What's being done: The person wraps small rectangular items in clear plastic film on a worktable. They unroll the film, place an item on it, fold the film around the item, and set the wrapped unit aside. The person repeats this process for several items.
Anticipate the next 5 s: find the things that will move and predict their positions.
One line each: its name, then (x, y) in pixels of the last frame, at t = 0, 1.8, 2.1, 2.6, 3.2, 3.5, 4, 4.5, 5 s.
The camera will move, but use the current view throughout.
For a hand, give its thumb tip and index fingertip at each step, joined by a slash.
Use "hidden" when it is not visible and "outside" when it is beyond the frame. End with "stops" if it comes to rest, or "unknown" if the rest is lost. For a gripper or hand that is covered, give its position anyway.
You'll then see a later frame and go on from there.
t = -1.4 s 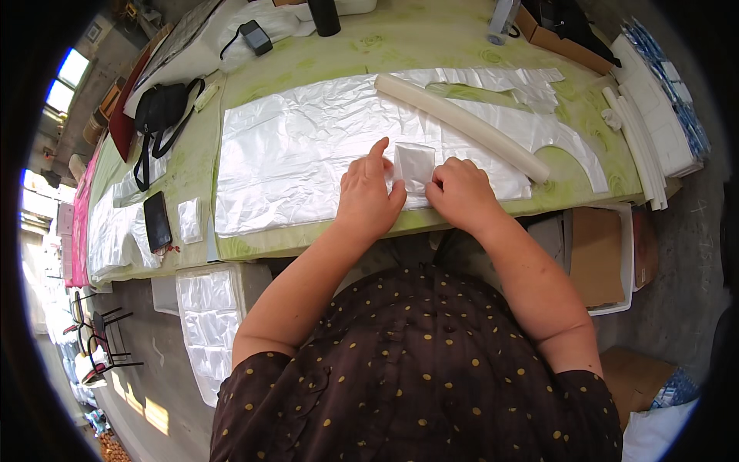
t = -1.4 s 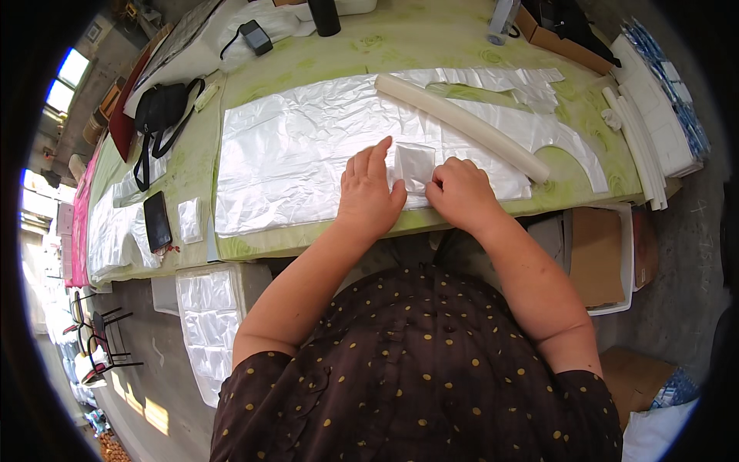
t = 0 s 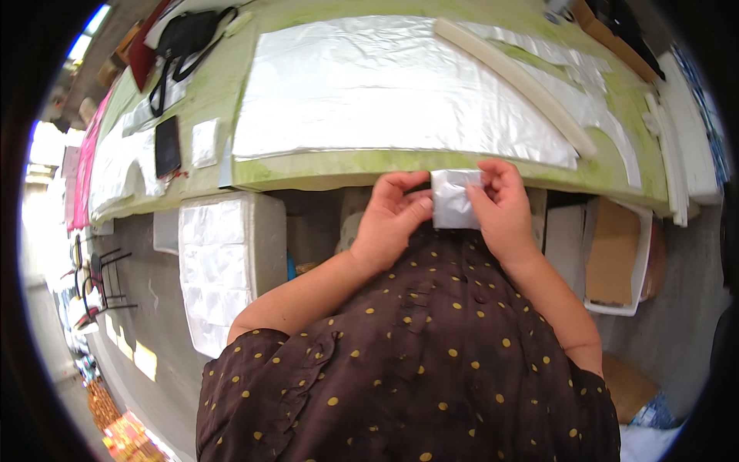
long white tube: (520, 81) (507, 106) (522, 114) (563, 95) (563, 95) (563, 95) (563, 95) (563, 95) (526, 110)
small folded plastic packet: (456, 199) (203, 141) stops
thin translucent plastic apron: (404, 92) (404, 92) (404, 92) (514, 94) (508, 97) (508, 87) (491, 91) (449, 87) (441, 90)
left hand: (426, 198)/(422, 184) (455, 135)/(464, 93) (488, 142)/(504, 113) (535, 123)/(526, 119) (566, 122)/(552, 98) (586, 89)/(572, 84) (414, 20)/(409, 17) (447, 92)/(446, 53) (448, 121)/(458, 77)
right hand: (466, 189)/(474, 165) (487, 178)/(505, 140) (537, 180)/(548, 156) (551, 196)/(558, 176) (575, 112)/(604, 91) (561, 117)/(574, 87) (610, 130)/(623, 129) (617, 132)/(616, 118) (468, 202)/(490, 141)

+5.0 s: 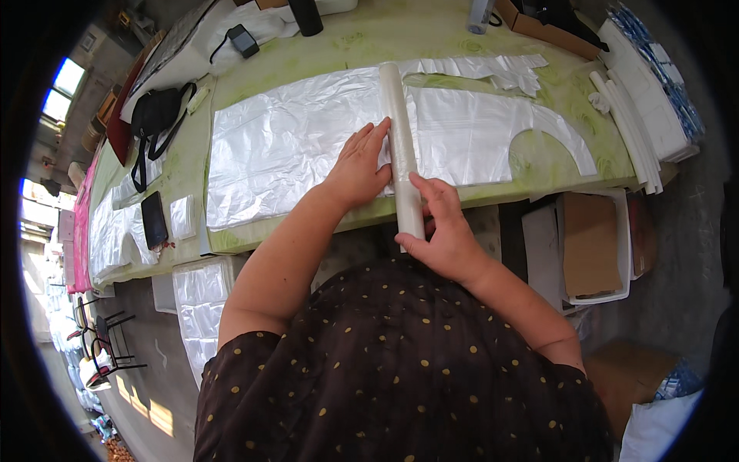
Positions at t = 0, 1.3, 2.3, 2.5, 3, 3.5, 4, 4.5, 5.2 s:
long white tube: (403, 156) (352, 140) (345, 144) (347, 149) (315, 154) (305, 165) (247, 177) (210, 185) (306, 163)
thin translucent plastic apron: (369, 139) (362, 136) (378, 134) (376, 130) (343, 139) (332, 136) (260, 152) (218, 159) (324, 120)
left hand: (382, 165)/(383, 122) (371, 170)/(379, 144) (369, 169)/(375, 143) (373, 166)/(381, 139) (319, 178)/(326, 169) (347, 181)/(349, 159) (246, 182)/(245, 146) (227, 193)/(198, 171) (373, 192)/(319, 154)
right hand: (404, 238)/(412, 179) (391, 128)/(390, 106) (445, 114)/(451, 86) (427, 106)/(434, 87) (360, 204)/(344, 188) (377, 238)/(365, 232) (399, 254)/(391, 248) (408, 255)/(400, 249) (370, 268)/(384, 185)

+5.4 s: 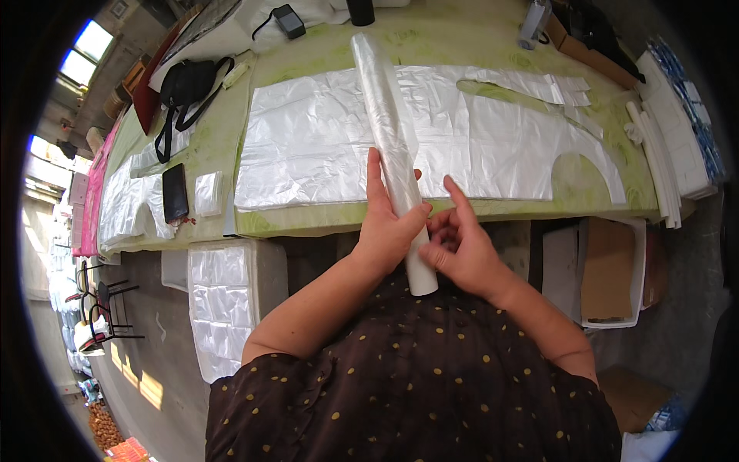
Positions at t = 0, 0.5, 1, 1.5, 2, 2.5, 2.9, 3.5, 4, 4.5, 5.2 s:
long white tube: (393, 162) (428, 170) (421, 169) (420, 155) (415, 169) (461, 189) (454, 192) (497, 260) (538, 262) (465, 153) (495, 123)
thin translucent plastic apron: (385, 121) (440, 131) (423, 137) (420, 116) (396, 119) (439, 144) (430, 155) (428, 159) (446, 170) (429, 191) (432, 192)
left hand: (425, 209)/(371, 155) (440, 232)/(388, 170) (436, 234)/(386, 174) (418, 223)/(391, 175) (419, 173)/(399, 130) (383, 85)/(369, 70) (397, 96)/(395, 98) (399, 102)/(392, 99) (453, 208)/(459, 147) (413, 229)/(451, 210) (428, 219)/(418, 150)
right hand: (420, 253)/(445, 185) (450, 163)/(455, 166) (438, 195)/(441, 207) (432, 212)/(429, 217) (440, 215)/(438, 209) (485, 230)/(484, 225) (476, 226)/(474, 218) (532, 364)/(531, 338) (544, 346)/(550, 312) (522, 191)/(525, 160) (440, 215)/(438, 197)

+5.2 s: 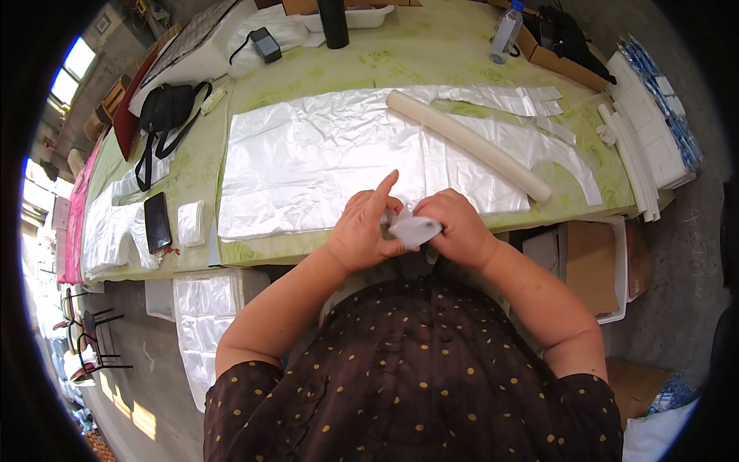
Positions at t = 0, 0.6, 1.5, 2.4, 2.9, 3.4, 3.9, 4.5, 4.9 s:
thin translucent plastic apron: (412, 214) (410, 172) (407, 200) (400, 202) (401, 191) (404, 192) (406, 192) (405, 192) (406, 276)
left hand: (409, 240)/(397, 173) (425, 218)/(424, 160) (418, 242)/(403, 186) (385, 219)/(380, 184) (384, 208)/(371, 171) (385, 210)/(374, 169) (408, 222)/(400, 183) (405, 274)/(408, 259) (410, 266)/(418, 257)
right hand: (421, 235)/(418, 217) (421, 183)/(429, 175) (427, 219)/(426, 199) (421, 218)/(427, 214) (416, 208)/(428, 208) (416, 208)/(428, 205) (417, 204)/(420, 176) (417, 205)/(414, 176) (423, 252)/(420, 240)

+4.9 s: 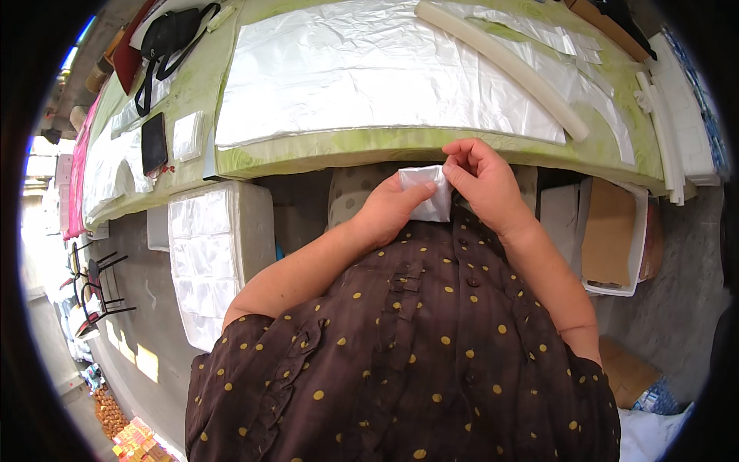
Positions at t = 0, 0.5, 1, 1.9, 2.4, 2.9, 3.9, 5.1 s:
long white tube: (508, 64) (508, 64) (508, 64) (508, 64) (508, 64) (508, 64) (461, 97) (443, 106)
thin translucent plastic apron: (425, 193) (424, 184) (424, 185) (183, 125) (193, 128) (185, 136) stops
thin translucent plastic apron: (387, 72) (387, 72) (387, 72) (387, 72) (387, 72) (387, 72) (387, 72) (454, 83)
left hand: (429, 184)/(438, 176) (412, 183)/(403, 164) (415, 179)/(416, 173) (177, 138)/(180, 123) (209, 123)/(174, 116) (261, 109)/(226, 79) (483, 132)/(491, 101) (520, 96)/(511, 92)

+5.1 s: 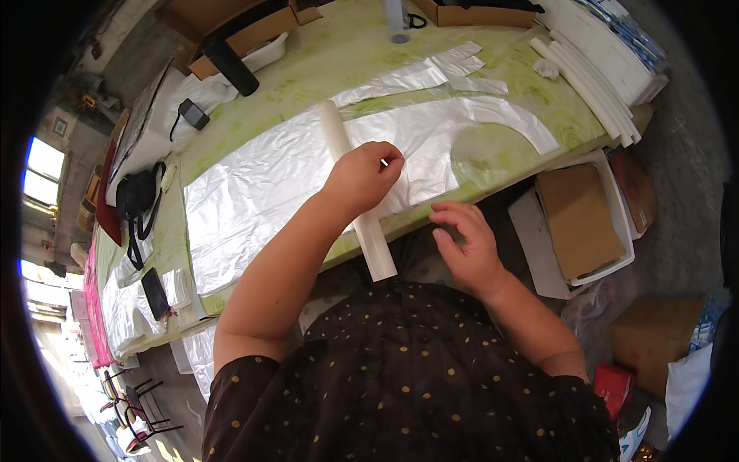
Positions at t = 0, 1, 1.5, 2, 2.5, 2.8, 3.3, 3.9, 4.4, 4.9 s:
long white tube: (364, 214) (364, 214) (364, 214) (343, 191) (331, 199) (302, 209) (301, 210) (302, 209) (293, 213) (263, 226)
thin translucent plastic apron: (364, 167) (337, 173) (313, 184) (313, 175) (314, 174) (306, 179) (322, 176) (321, 178) (278, 190) (256, 204)
left hand: (400, 165)/(396, 162) (254, 153)/(251, 143) (266, 163)/(258, 157) (323, 184)/(308, 149) (317, 178)/(322, 170) (309, 213)/(306, 182) (303, 218)/(301, 184) (303, 216)/(297, 180) (304, 221)/(312, 197) (279, 258)/(272, 237)
right hand: (438, 231)/(435, 215) (430, 147)/(420, 118) (435, 144)/(428, 136) (364, 202)/(357, 186) (335, 207)/(329, 193) (318, 187)/(308, 167) (439, 58)/(458, 61) (351, 142)/(351, 115) (295, 242)/(284, 232) (333, 282)/(317, 279)

